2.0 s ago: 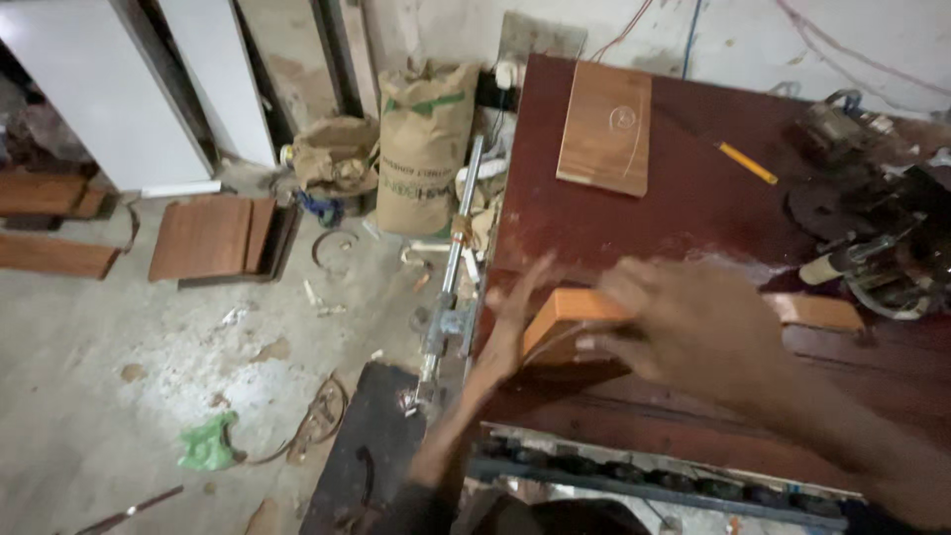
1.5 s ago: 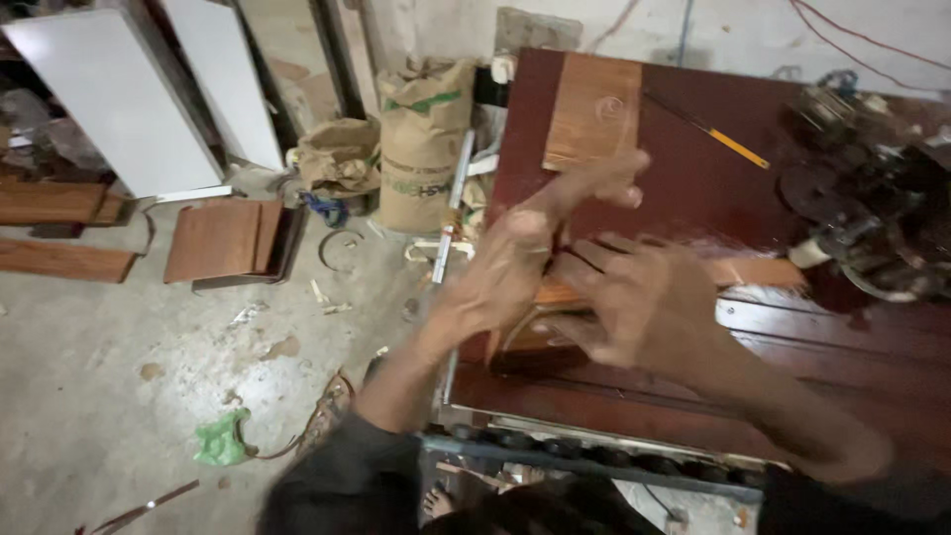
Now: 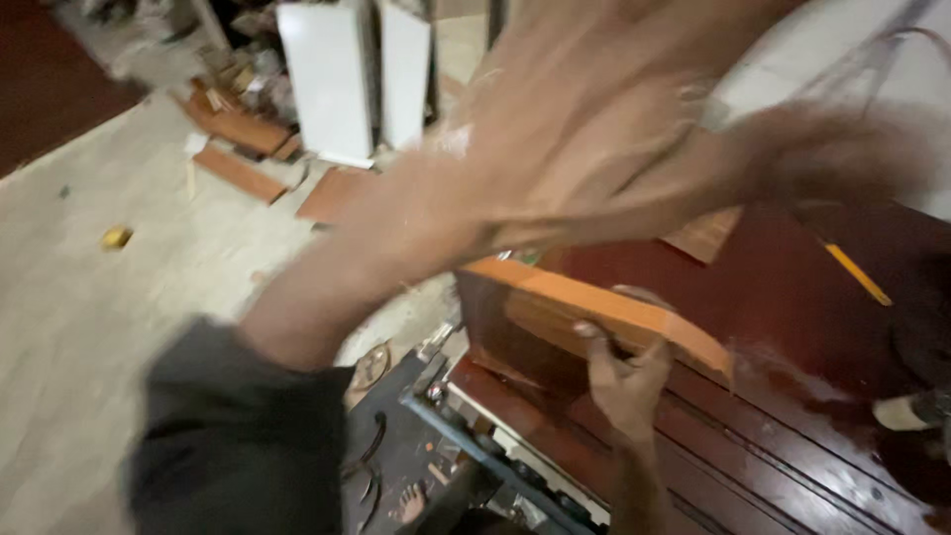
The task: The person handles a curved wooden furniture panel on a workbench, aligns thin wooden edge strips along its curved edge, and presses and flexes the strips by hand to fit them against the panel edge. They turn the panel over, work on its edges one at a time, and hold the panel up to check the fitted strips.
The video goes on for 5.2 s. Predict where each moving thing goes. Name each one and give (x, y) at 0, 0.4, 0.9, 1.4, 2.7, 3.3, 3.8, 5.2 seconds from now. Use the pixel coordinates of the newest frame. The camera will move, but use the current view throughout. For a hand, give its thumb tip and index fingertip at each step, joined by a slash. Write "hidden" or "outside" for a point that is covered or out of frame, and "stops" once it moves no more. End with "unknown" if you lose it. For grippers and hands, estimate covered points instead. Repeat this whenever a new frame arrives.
brown wooden panel with orange edge banding: (562, 327) (566, 330) (574, 326) (553, 322) (537, 324) (598, 340) (570, 321) (551, 327)
left hand: (681, 304)/(719, 220) (572, 204)/(578, 97) (723, 323)/(730, 242) (747, 289)/(771, 176) (703, 344)/(718, 267) (658, 222)/(677, 97) (774, 422)/(798, 286) (746, 375)/(760, 297)
right hand: (591, 327)/(619, 303) (599, 332)/(637, 313) (600, 333)/(617, 321) (580, 316)/(605, 300) (566, 322)/(569, 312) (610, 329)/(646, 315) (604, 343)/(630, 326) (580, 340)/(594, 327)

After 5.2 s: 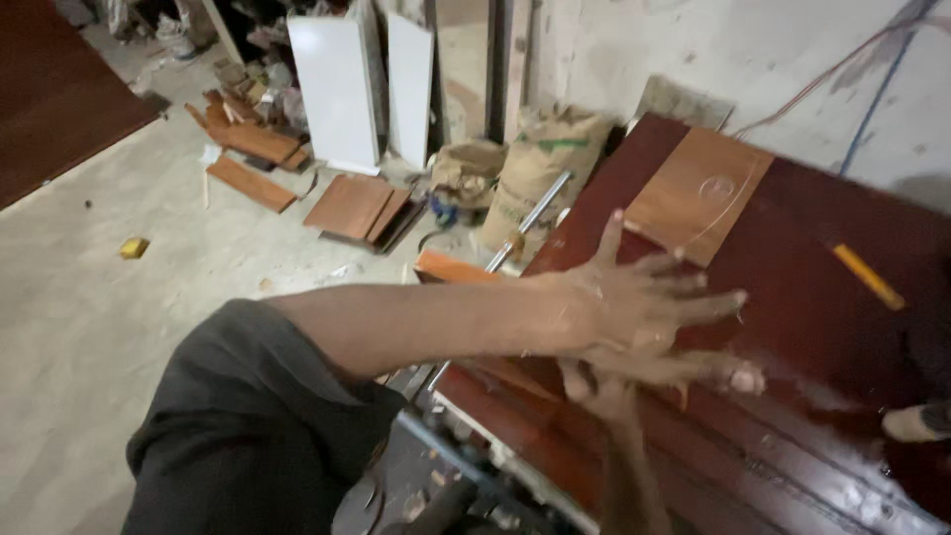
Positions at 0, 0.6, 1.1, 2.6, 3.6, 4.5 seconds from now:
brown wooden panel with orange edge banding: (528, 327) (537, 328) (509, 325) (570, 390) (576, 364) (581, 359)
left hand: (726, 376)/(747, 292) (535, 181)/(567, 79) (726, 369)/(751, 297) (516, 401)/(499, 334) (482, 354)/(486, 363) (511, 272)/(587, 269)
right hand: (564, 341)/(578, 328) (563, 325)/(593, 311) (556, 328)/(565, 313) (528, 373)/(545, 348) (600, 375)/(611, 335) (615, 384)/(637, 345)

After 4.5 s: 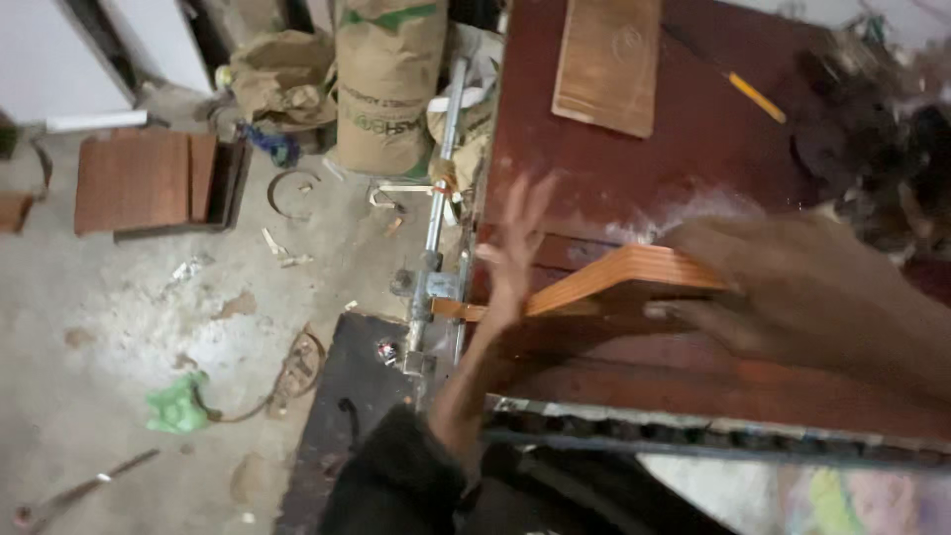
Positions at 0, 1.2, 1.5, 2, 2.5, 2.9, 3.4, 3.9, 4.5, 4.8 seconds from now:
brown wooden panel with orange edge banding: (624, 297) (624, 317) (628, 303) (630, 340) (659, 350) (606, 320) (608, 326) (621, 322) (607, 306) (589, 308)
left hand: (496, 227)/(564, 186) (486, 277)/(528, 234) (524, 240)/(579, 165) (607, 345)/(581, 298) (703, 375)/(660, 332) (672, 348)/(653, 307) (676, 347)/(651, 312) (684, 346)/(655, 296) (554, 218)/(522, 210) (791, 313)/(800, 271)
right hand: (686, 315)/(685, 263) (663, 329)/(667, 278) (637, 325)/(647, 262) (657, 359)/(635, 272) (935, 438)/(950, 377) (776, 326)/(739, 301) outside (776, 318)/(759, 243) (689, 323)/(718, 298) (677, 336)/(692, 310)

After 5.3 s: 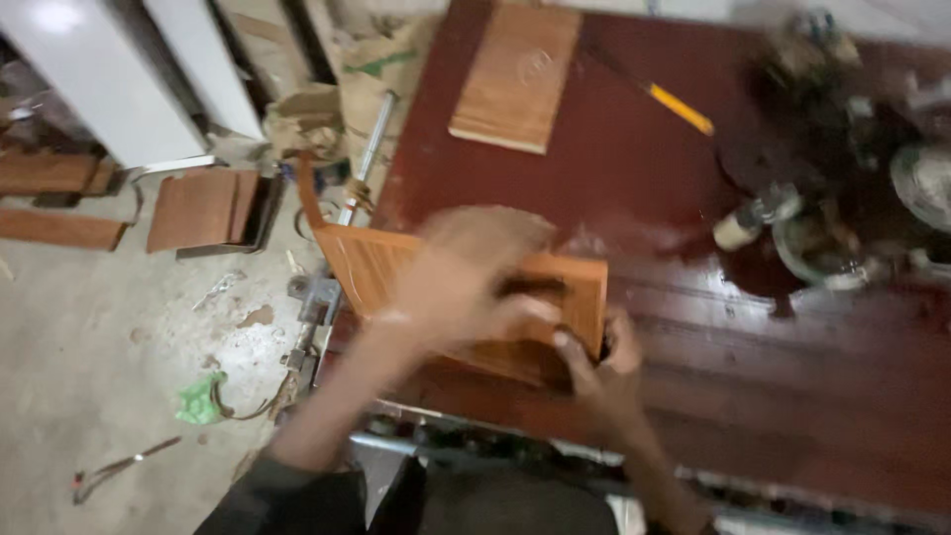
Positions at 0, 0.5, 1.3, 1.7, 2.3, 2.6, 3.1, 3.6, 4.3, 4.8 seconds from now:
brown wooden panel with orange edge banding: (468, 305) (473, 418) (482, 418) (475, 348) (461, 354) (441, 366) (547, 338) (513, 306) (533, 312) (469, 313)
left hand: (553, 318)/(545, 233) (471, 373)/(457, 365) (489, 378)/(466, 359) (499, 375)/(478, 322) (394, 265)/(400, 255) (663, 440)/(688, 338) (537, 357)/(550, 214) (383, 294)/(446, 256) (520, 161)/(542, 151) (692, 420)/(727, 241)
right hand: (563, 339)/(579, 316) (588, 402)/(588, 352) (610, 337)/(599, 342) (587, 369)/(599, 348) (562, 375)/(578, 359) (527, 396)/(544, 367) (541, 353)/(559, 293) (475, 324)/(499, 270) (586, 308)/(635, 266) (562, 367)/(568, 315)

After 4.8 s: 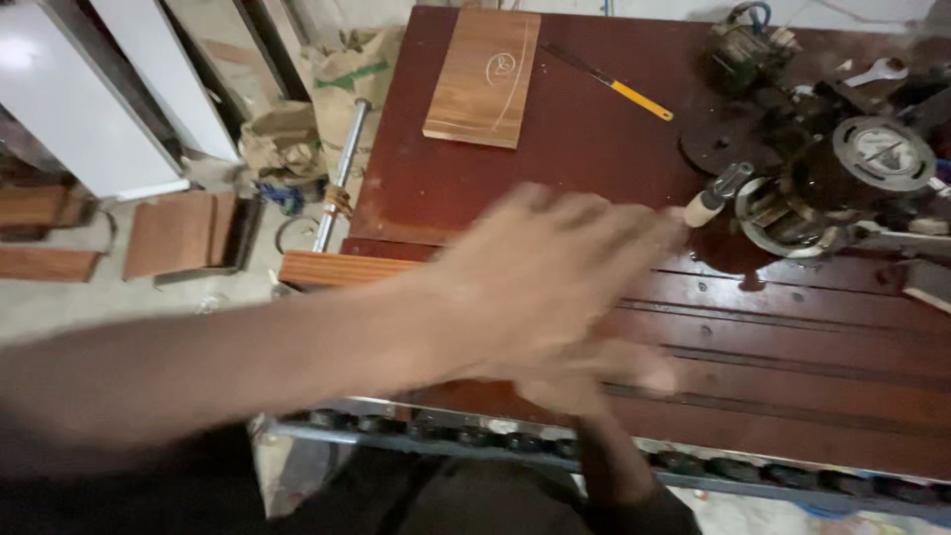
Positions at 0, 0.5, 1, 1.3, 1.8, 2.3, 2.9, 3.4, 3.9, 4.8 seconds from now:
brown wooden panel with orange edge banding: (438, 305) (433, 307) (444, 284) (495, 303) (451, 281) (453, 292) (424, 320) (378, 285) (458, 319) (431, 330)
left hand: (638, 375)/(658, 209) (459, 336)/(425, 292) (315, 294)/(298, 222) (233, 325)/(336, 283) (302, 285)/(392, 234) (347, 195)/(416, 171) (681, 258)/(606, 188) (693, 441)/(683, 231) (423, 264)/(422, 240) (655, 365)/(660, 298)
right hand: (536, 356)/(540, 306) (610, 294)/(555, 184) (574, 294)/(651, 240) (525, 282)/(572, 165) (353, 318)/(361, 240) (513, 316)/(569, 290) (471, 353)/(475, 325) (498, 359)/(497, 342) (462, 334)/(476, 299) (517, 364)/(538, 340)

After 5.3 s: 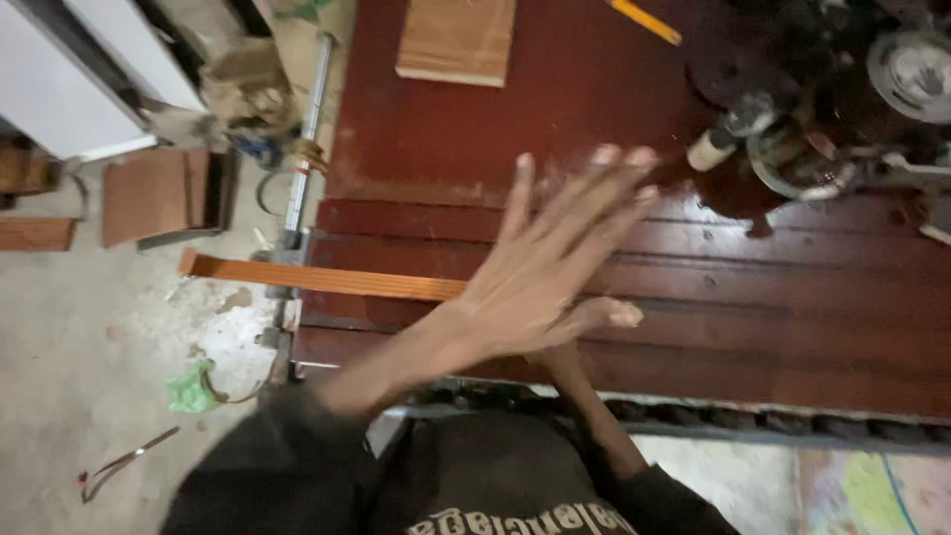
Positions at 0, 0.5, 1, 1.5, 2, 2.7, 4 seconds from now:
brown wooden panel with orange edge banding: (401, 290) (413, 260) (461, 267) (498, 296) (530, 297) (490, 331) outside
left hand: (623, 330)/(634, 212) (245, 251)/(237, 225) (290, 260)/(301, 260) (325, 282)/(328, 293) (362, 276)/(359, 290) (332, 311)/(339, 333) (364, 467)/(376, 472)
right hand: (510, 309)/(524, 282) (542, 283)/(547, 268) (592, 276)/(593, 260) (641, 300)/(636, 296) (674, 312)/(670, 308) (661, 331)/(655, 321) outside

